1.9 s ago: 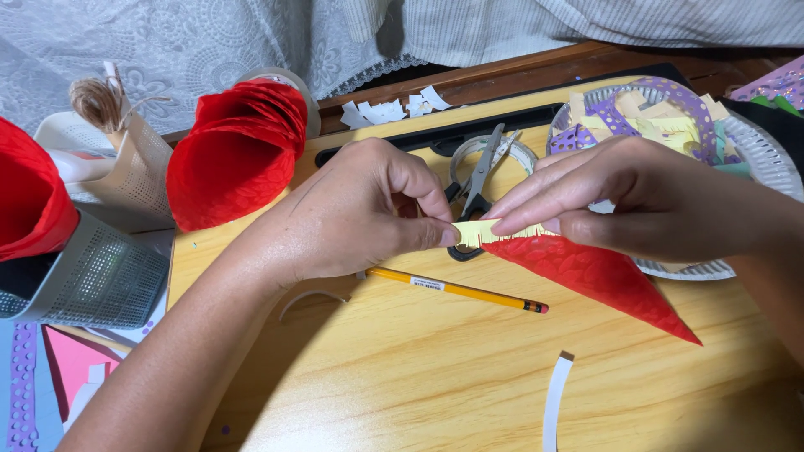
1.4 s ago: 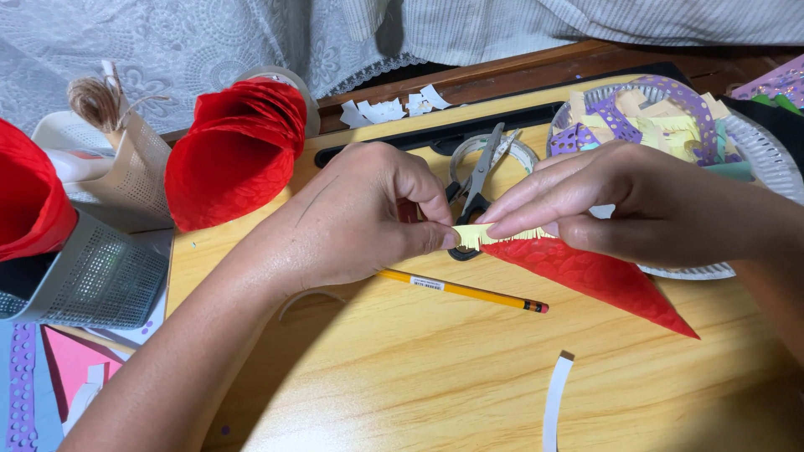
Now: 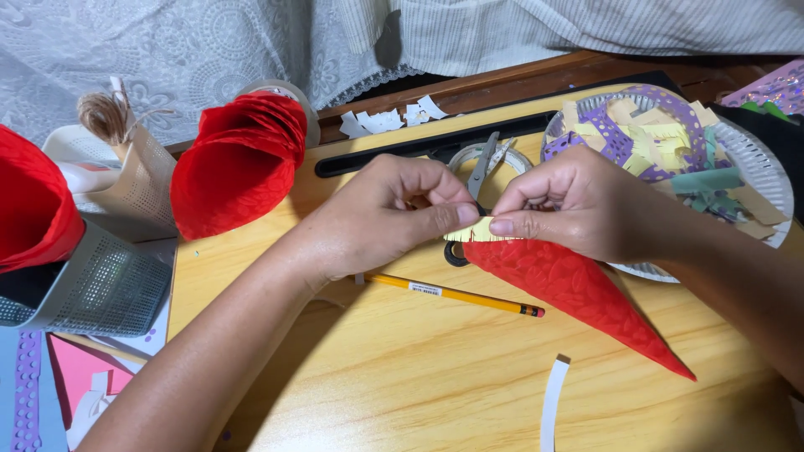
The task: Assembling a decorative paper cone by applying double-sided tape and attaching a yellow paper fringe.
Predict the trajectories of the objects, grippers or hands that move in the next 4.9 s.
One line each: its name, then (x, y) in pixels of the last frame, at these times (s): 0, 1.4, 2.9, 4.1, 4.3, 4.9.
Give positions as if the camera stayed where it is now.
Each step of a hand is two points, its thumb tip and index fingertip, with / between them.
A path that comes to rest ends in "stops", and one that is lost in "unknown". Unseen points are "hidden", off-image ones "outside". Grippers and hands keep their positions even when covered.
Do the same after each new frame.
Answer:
red paper cone: (568, 284) (554, 288) (560, 307) (562, 295) (565, 293) (563, 288)
yellow paper fringe strip: (481, 231) (494, 241) (508, 255) (495, 248) (496, 249) (493, 238)
left hand: (476, 216)/(470, 227) (469, 230)/(462, 237) (495, 251)/(487, 257) (479, 238)/(480, 249) (481, 238)/(479, 249) (471, 227)/(462, 241)
right hand: (497, 231)/(496, 238) (509, 227)/(525, 244) (517, 249)/(522, 258) (495, 244)/(517, 259) (501, 243)/(525, 258) (512, 234)/(529, 249)

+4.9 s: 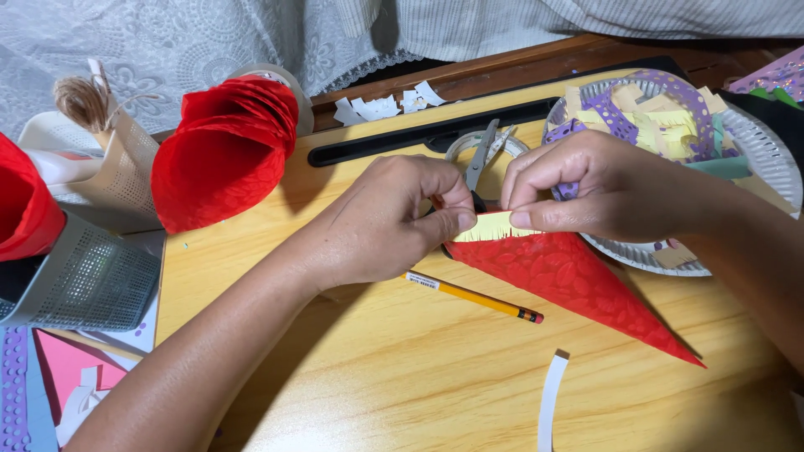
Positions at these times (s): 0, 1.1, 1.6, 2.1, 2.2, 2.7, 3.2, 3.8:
red paper cone: (565, 279) (563, 275) (566, 269) (566, 266) (566, 266) (567, 264) (574, 270) (579, 265)
yellow paper fringe strip: (494, 227) (478, 217) (477, 197) (495, 201) (495, 201) (488, 196) (481, 205) (488, 205)
left hand: (471, 216)/(461, 230) (456, 208)/(436, 225) (424, 207)/(476, 149) (463, 206)/(480, 193) (459, 197)/(465, 200) (474, 217)/(469, 195) (476, 207)/(471, 178) (468, 204)/(466, 176)
right hand: (513, 223)/(531, 239) (501, 210)/(469, 183) (501, 194)/(495, 189) (502, 192)/(482, 180) (500, 193)/(479, 185) (502, 186)/(489, 179) (489, 208)/(493, 185) (493, 186)/(484, 206)

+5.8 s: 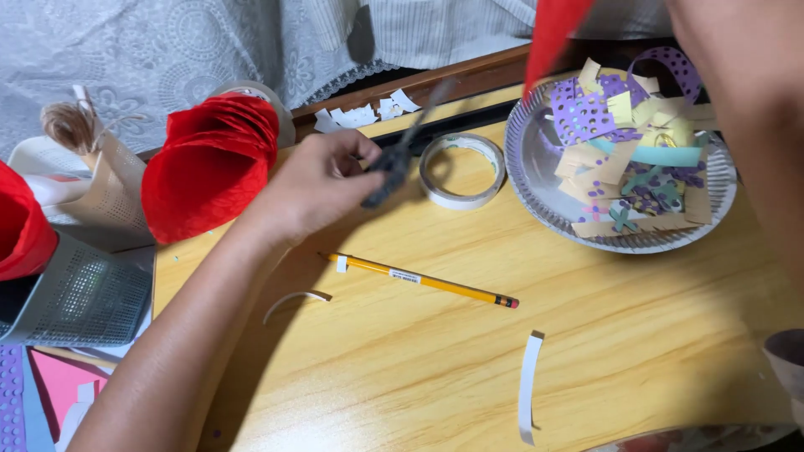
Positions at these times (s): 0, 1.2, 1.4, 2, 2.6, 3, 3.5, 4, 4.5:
red paper cone: (555, 31) (382, 114) (388, 107) (543, 146) (534, 255) (500, 271) (563, 271) (561, 268) (586, 240)
yellow paper fringe strip: hidden hidden hidden (423, 95) (446, 165) (434, 146) (455, 201) (452, 218) (476, 181)
black-handled scissors: (402, 151) (304, 82) (297, 68) (337, 90) (423, 131) (411, 124) (325, 133) (339, 232) (368, 259)
left hand: (390, 180)/(385, 177) (330, 74)/(332, 100) (333, 69)/(339, 96) (393, 142)/(361, 89) (439, 181)/(426, 146) (422, 173)/(416, 141) (330, 200)/(328, 180) (304, 274)/(314, 265) (327, 293)/(317, 293)
right hand: (469, 59)/(475, 59) (399, 141)/(368, 128) (388, 142)/(382, 127) (559, 188)/(521, 143) (565, 229)/(488, 173) (449, 249)/(452, 194) (485, 213)/(478, 177) (491, 237)/(503, 232) (533, 193)/(543, 187)

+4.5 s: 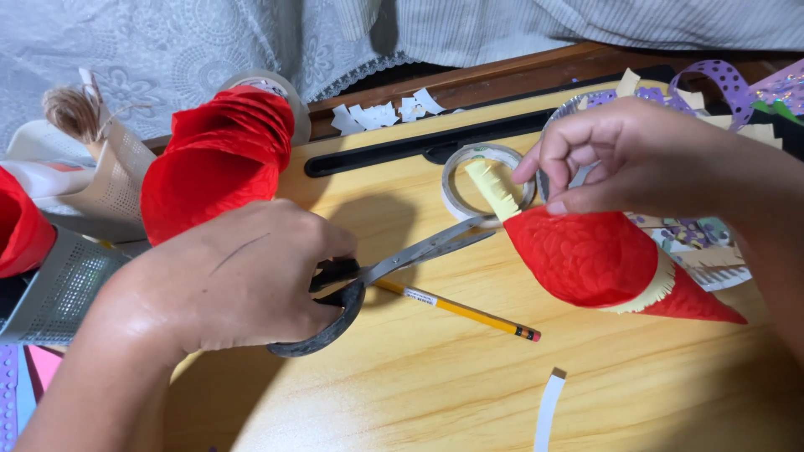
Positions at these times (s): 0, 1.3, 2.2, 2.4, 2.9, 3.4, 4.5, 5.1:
red paper cone: (609, 264) (601, 281) (607, 283) (608, 290) (608, 294) (608, 295) (608, 288) (600, 274)
yellow paper fringe strip: (494, 190) (489, 185) (491, 195) (489, 197) (487, 204) (487, 206) (496, 197) (486, 190)
black-handled scissors: (374, 272) (413, 254) (425, 257) (426, 258) (425, 263) (428, 263) (422, 260) (433, 252)
left hand: (329, 304)/(318, 302) (371, 283)/(358, 279) (385, 284)/(374, 282) (385, 286)/(377, 282) (382, 290)/(376, 282) (388, 291)/(385, 286) (375, 286)/(375, 287) (391, 280)/(380, 287)
right hand: (555, 207)/(567, 202) (543, 220)/(504, 205) (544, 231)/(499, 207) (551, 232)/(496, 215) (554, 238)/(495, 221) (552, 242)/(492, 224) (554, 231)/(504, 219) (541, 231)/(494, 213)

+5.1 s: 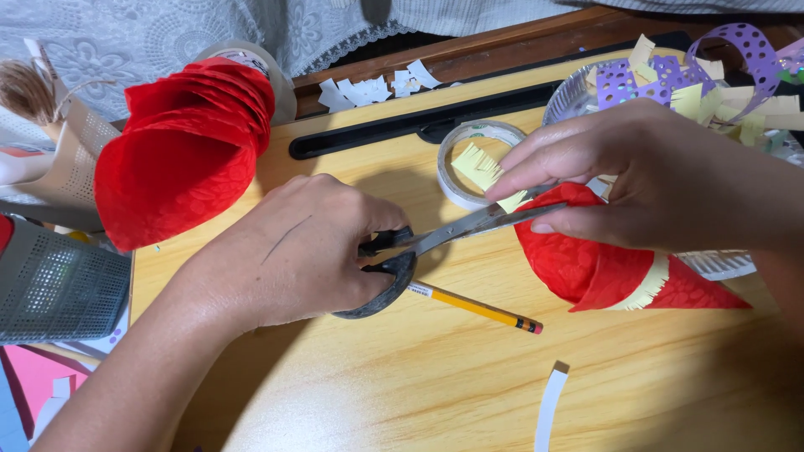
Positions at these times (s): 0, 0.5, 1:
yellow paper fringe strip: (485, 173) (494, 155) (495, 155)
left hand: (381, 273)/(370, 280) (377, 263)/(372, 262) (378, 266)/(374, 269)
right hand: (545, 219)/(494, 199) (539, 200)/(499, 176) (539, 200)/(501, 177)

